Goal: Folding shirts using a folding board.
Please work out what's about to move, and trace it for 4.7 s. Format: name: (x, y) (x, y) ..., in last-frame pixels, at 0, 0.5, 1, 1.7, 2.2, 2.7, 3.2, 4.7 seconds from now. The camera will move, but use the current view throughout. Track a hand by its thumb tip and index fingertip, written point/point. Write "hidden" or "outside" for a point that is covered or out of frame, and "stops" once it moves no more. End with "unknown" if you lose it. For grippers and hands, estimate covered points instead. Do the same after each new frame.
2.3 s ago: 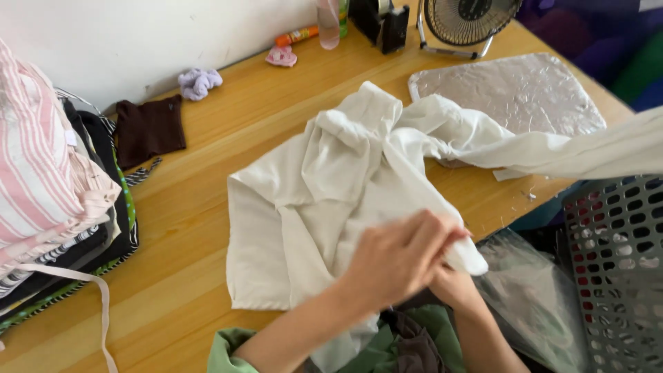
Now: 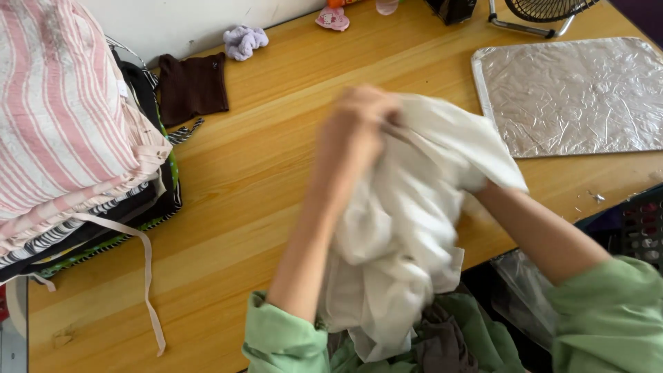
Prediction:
white long-sleeved shirt: (404, 212) (369, 198) (368, 194) (358, 177) (374, 158) (363, 173) (395, 86) (411, 144)
left hand: (372, 124)/(390, 122) (307, 120)/(318, 103) (353, 126)/(307, 136) (245, 114)/(229, 94) (285, 54)/(296, 46) (327, 56)/(335, 48) (455, 143)/(487, 142) (368, 109)/(377, 81)

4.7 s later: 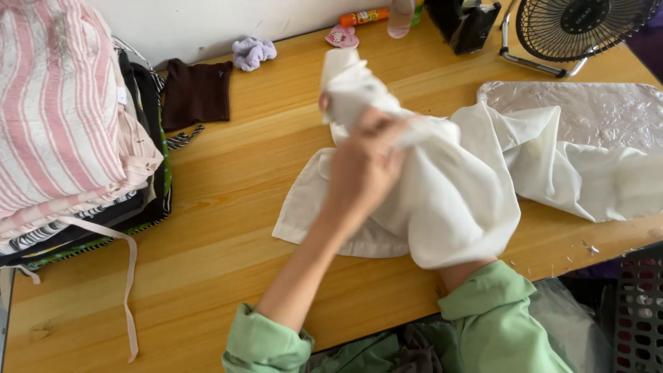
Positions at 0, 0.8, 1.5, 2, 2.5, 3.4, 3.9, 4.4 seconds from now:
white long-sleeved shirt: (435, 181) (410, 181) (408, 200) (405, 226) (364, 202) (367, 208) (369, 208) (370, 201)
left hand: (396, 147)/(410, 121) (250, 129)/(245, 128) (420, 277)/(377, 239) (253, 295)/(262, 273) unknown
right hand: (331, 206)/(320, 183) (458, 368)/(450, 350) (482, 318)/(467, 305) (605, 170)/(594, 160) (560, 114)/(544, 105) (392, 164)/(402, 158) (395, 158)/(402, 152) (398, 162)/(393, 152)

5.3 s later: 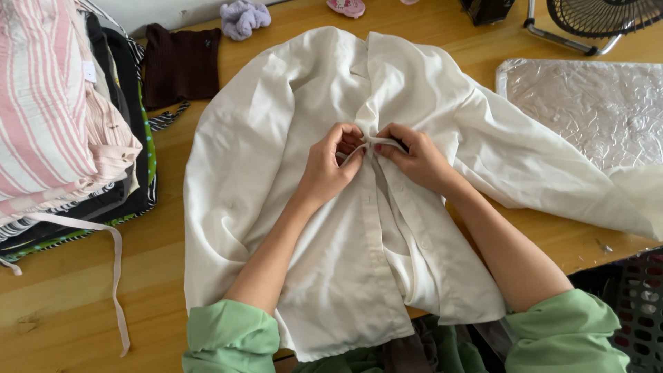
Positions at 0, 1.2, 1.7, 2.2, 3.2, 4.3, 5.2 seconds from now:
white long-sleeved shirt: (352, 192) (357, 185) (355, 190) (360, 192) (351, 195) (350, 193) (351, 176)
left hand: (362, 150)/(362, 137) (247, 147)/(242, 149) (321, 143)/(315, 107) (365, 149)/(368, 128) (370, 137)/(372, 133) (236, 113)/(245, 109) (262, 132)/(239, 146)
right hand: (378, 150)/(379, 142) (502, 77)/(495, 85) (429, 119)/(422, 79) (394, 145)/(390, 127) (392, 139)/(384, 127) (533, 87)/(522, 94) (503, 72)/(510, 78)

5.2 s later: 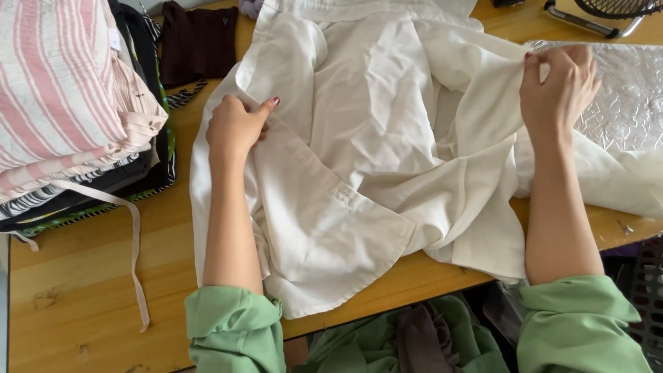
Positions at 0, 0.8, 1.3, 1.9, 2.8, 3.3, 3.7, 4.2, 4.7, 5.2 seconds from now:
white long-sleeved shirt: (368, 155) (362, 170) (369, 180) (361, 184) (360, 169) (365, 164) (368, 163) (380, 163) (384, 171) (384, 171)
left hand: (280, 104)/(256, 118) (384, 179)/(371, 172) (387, 135)/(377, 130) (381, 114)/(370, 99) (365, 79)/(361, 72) (362, 64)/(357, 59) (376, 56)/(368, 44) (372, 38)/(372, 40) (423, 75)/(428, 71) (432, 85)/(435, 77)
right hand: (532, 55)/(538, 62) (443, 116)/(435, 117) (431, 118)/(410, 102) (405, 134)/(381, 125) (400, 97)/(406, 84) (401, 104)/(408, 96) (423, 81)/(430, 75) (449, 65)/(455, 65) (441, 73)/(441, 75) (446, 70)/(445, 76)

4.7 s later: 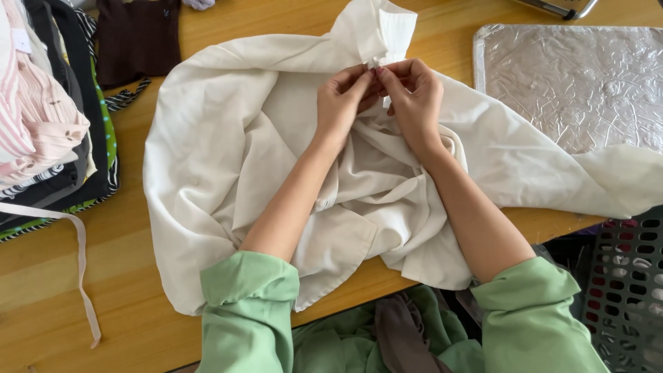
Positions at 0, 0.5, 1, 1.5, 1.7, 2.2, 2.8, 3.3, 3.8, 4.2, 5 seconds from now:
left hand: (368, 73)/(374, 69) (377, 82)/(381, 75) (369, 78)/(374, 71) (368, 78)/(366, 76) (368, 79)/(367, 79) (365, 74)/(365, 71) (376, 80)/(371, 69) (344, 69)/(331, 78) (350, 77)/(349, 80) (346, 86)/(351, 84) (355, 80)/(360, 78)
right hand: (383, 71)/(385, 73) (389, 68)/(390, 73) (385, 71)/(383, 76) (380, 80)/(376, 78) (371, 95)/(372, 74) (374, 82)/(376, 82) (393, 69)/(387, 68) (360, 100)/(372, 91) (362, 105)/(357, 93) (381, 86)/(388, 66) (393, 77)/(401, 74)

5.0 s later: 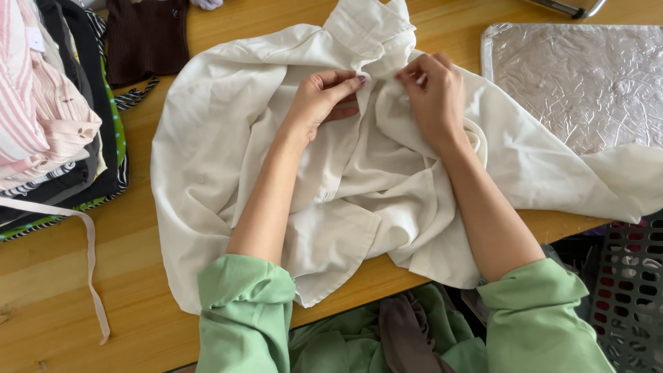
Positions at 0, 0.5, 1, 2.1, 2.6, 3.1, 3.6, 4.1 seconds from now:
left hand: (358, 80)/(363, 79) (369, 83)/(372, 75) (374, 81)/(374, 72) (376, 86)/(382, 75) (379, 83)/(373, 78) (371, 84)/(370, 66) (376, 89)/(367, 82) (376, 90)/(368, 87)
right hand: (397, 77)/(405, 74) (386, 78)/(387, 74) (388, 75)/(386, 71) (393, 76)/(397, 57) (385, 76)/(390, 64) stops

